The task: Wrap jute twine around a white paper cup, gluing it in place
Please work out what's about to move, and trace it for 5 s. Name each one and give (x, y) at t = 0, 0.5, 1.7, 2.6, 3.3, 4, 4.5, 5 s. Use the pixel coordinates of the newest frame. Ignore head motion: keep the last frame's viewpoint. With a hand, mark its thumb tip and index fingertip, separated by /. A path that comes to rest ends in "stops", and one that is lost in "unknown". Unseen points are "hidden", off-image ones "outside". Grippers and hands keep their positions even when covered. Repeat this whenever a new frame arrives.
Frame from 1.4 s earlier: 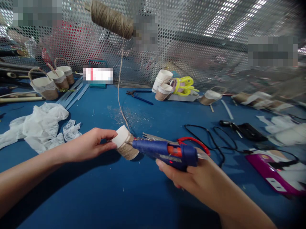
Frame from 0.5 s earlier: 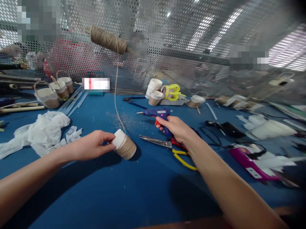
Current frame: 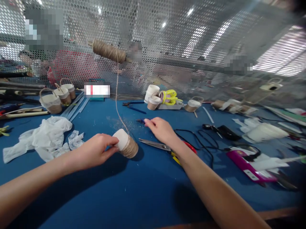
twine-wrapped white paper cup: (126, 144) (127, 150) (131, 156) (132, 147) (123, 142) (130, 163) (125, 156) (121, 145)
blue hot glue gun: (147, 122) (151, 123) (151, 123) (151, 123) (151, 123) (151, 123) (151, 123) (153, 118)
jute twine strand: (116, 99) (118, 104) (119, 105) (117, 101) (111, 101) (115, 104) (111, 99) (111, 99)
left hand: (117, 147)/(116, 152) (120, 150)/(120, 155) (123, 158)/(122, 164) (120, 151)/(123, 154) (119, 144)/(124, 139) (129, 155)/(124, 166) (124, 146)/(123, 156) (119, 139)/(115, 151)
right hand: (142, 120)/(142, 128) (136, 129)/(135, 130) (131, 134)/(132, 138) (137, 126)/(129, 133) (124, 153)/(123, 133) (125, 141)/(119, 141) (141, 124)/(140, 121) (153, 125)/(154, 118)

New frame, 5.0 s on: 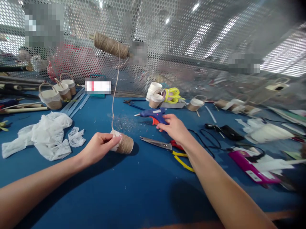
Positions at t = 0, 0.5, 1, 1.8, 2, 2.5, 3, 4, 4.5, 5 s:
blue hot glue gun: (155, 116) (156, 134) (155, 137) (153, 142) (153, 143) (153, 146) (152, 147) (152, 148) (154, 143) (154, 142)
left hand: (121, 138)/(116, 150) (121, 136)/(114, 149) (122, 134)/(119, 146) (121, 134)/(124, 141) (121, 134)/(125, 140) (121, 134)/(125, 140) (122, 135)/(124, 142) (122, 135)/(126, 140) (121, 138)/(123, 146) (121, 139)/(121, 150)
right hand: (155, 123)/(156, 117) (148, 142)/(148, 143) (147, 145)/(149, 149) (146, 148)/(162, 161) (147, 149)/(155, 160) (148, 151)/(148, 160) (147, 156)/(146, 159) (147, 156)/(144, 154) (150, 147)/(147, 153) (150, 149)/(149, 159)

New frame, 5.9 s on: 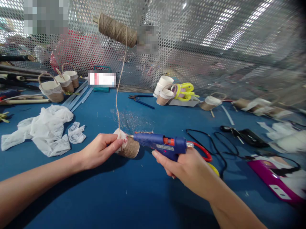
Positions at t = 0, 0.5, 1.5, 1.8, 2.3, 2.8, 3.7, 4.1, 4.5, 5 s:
twine-wrapped white paper cup: (127, 145) (126, 144) (127, 145) (126, 144) (125, 143) (125, 144) (127, 146) (129, 153) (131, 159) (132, 162)
blue hot glue gun: (163, 144) (163, 148) (162, 144) (163, 148) (160, 155) (163, 150) (166, 122) (160, 122) (162, 126) (162, 126)
jute twine strand: (118, 88) (118, 88) (118, 88) (118, 88) (118, 88) (118, 88) (118, 88) (118, 88) (121, 92) (133, 96)
left hand: (124, 141)/(122, 153) (123, 138)/(125, 149) (123, 139)/(124, 146) (124, 136)/(127, 145) (123, 135)/(126, 144) (124, 137)/(128, 143) (121, 141)/(119, 152) (123, 147)/(123, 159) (126, 153)/(120, 166) (128, 150)/(129, 162)
right hand: (153, 151)/(169, 166) (156, 155)/(161, 163) (152, 152)/(162, 161) (153, 156)/(163, 169) (153, 164)/(147, 155) (154, 159)/(160, 170) (161, 125)/(166, 131) (158, 120)/(161, 126) (119, 133)/(117, 135) (137, 134)/(139, 139)

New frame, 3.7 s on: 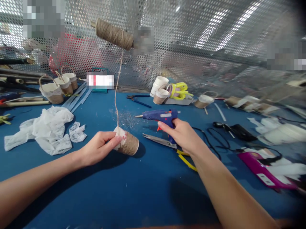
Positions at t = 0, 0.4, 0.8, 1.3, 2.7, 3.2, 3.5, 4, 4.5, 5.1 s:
twine-wrapped white paper cup: (127, 142) (128, 148) (130, 153) (132, 156) (136, 161) (134, 149) (131, 143) (128, 143) (132, 152) (132, 153)
jute twine strand: (117, 88) (117, 88) (120, 92) (131, 96) (131, 94) (126, 92) (122, 92) (122, 92) (128, 94) (127, 93)
left hand: (121, 137)/(119, 148) (123, 143)/(123, 154) (126, 148)/(121, 161) (127, 145)/(129, 156) (129, 152)/(132, 164) (124, 155)/(123, 162) (123, 143)/(129, 145) (122, 144)/(124, 141) (128, 153)/(125, 153) (128, 152)/(125, 153)
right hand: (158, 122)/(163, 128) (155, 118)/(158, 123) (119, 129)/(117, 132) (136, 130)/(138, 135) (132, 136)/(135, 141) (138, 134)/(130, 137) (129, 148)/(129, 132) (125, 154)/(126, 134) (129, 141)/(132, 144) (128, 140)/(132, 143)

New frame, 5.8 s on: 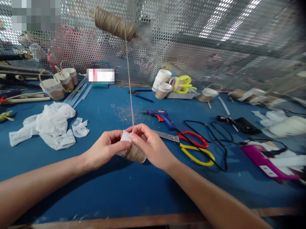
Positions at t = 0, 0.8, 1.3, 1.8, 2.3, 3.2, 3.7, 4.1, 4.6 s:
twine-wrapped white paper cup: (133, 148) (133, 152) (138, 176) (135, 156) (129, 141) (130, 142) (129, 140) stops
blue hot glue gun: (162, 116) (162, 116) (162, 116) (162, 116) (158, 114) (166, 109) (169, 127) (164, 141) (163, 144)
jute twine strand: (130, 86) (127, 88) (122, 94) (109, 91) stops
left hand: (132, 142)/(128, 145) (134, 153)/(134, 150) (134, 175)/(137, 173) (134, 155)/(135, 154) (129, 140)/(131, 138) (133, 138)/(131, 142) (127, 130)/(134, 136) (128, 128)/(136, 134) (128, 127)/(130, 136)
right hand: (130, 134)/(133, 136) (123, 59)/(122, 64) (129, 143)/(122, 151) (131, 112)/(130, 98) (162, 116)/(159, 114) (161, 121)/(162, 121) (159, 137)/(161, 143) (155, 148)/(159, 150) (156, 151)/(155, 146)

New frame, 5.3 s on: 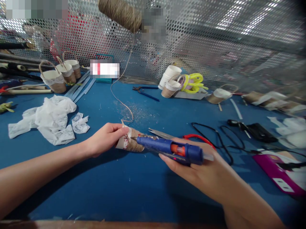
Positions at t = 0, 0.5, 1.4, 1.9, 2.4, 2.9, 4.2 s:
blue hot glue gun: (171, 150) (171, 153) (173, 153) (174, 149) (176, 149) (177, 151) (170, 158)
left hand: (132, 129)/(134, 138) (131, 130)/(135, 138) (132, 132)/(132, 142) (130, 133)/(131, 144) (130, 135)/(134, 144) (131, 137)/(138, 140) (130, 135)/(132, 146)
right hand: (162, 156)/(166, 158) (161, 157)/(164, 160) (163, 157)/(169, 165) (163, 153)/(170, 157) (165, 154)/(172, 159) (165, 156)/(175, 162) (163, 163)/(167, 167)

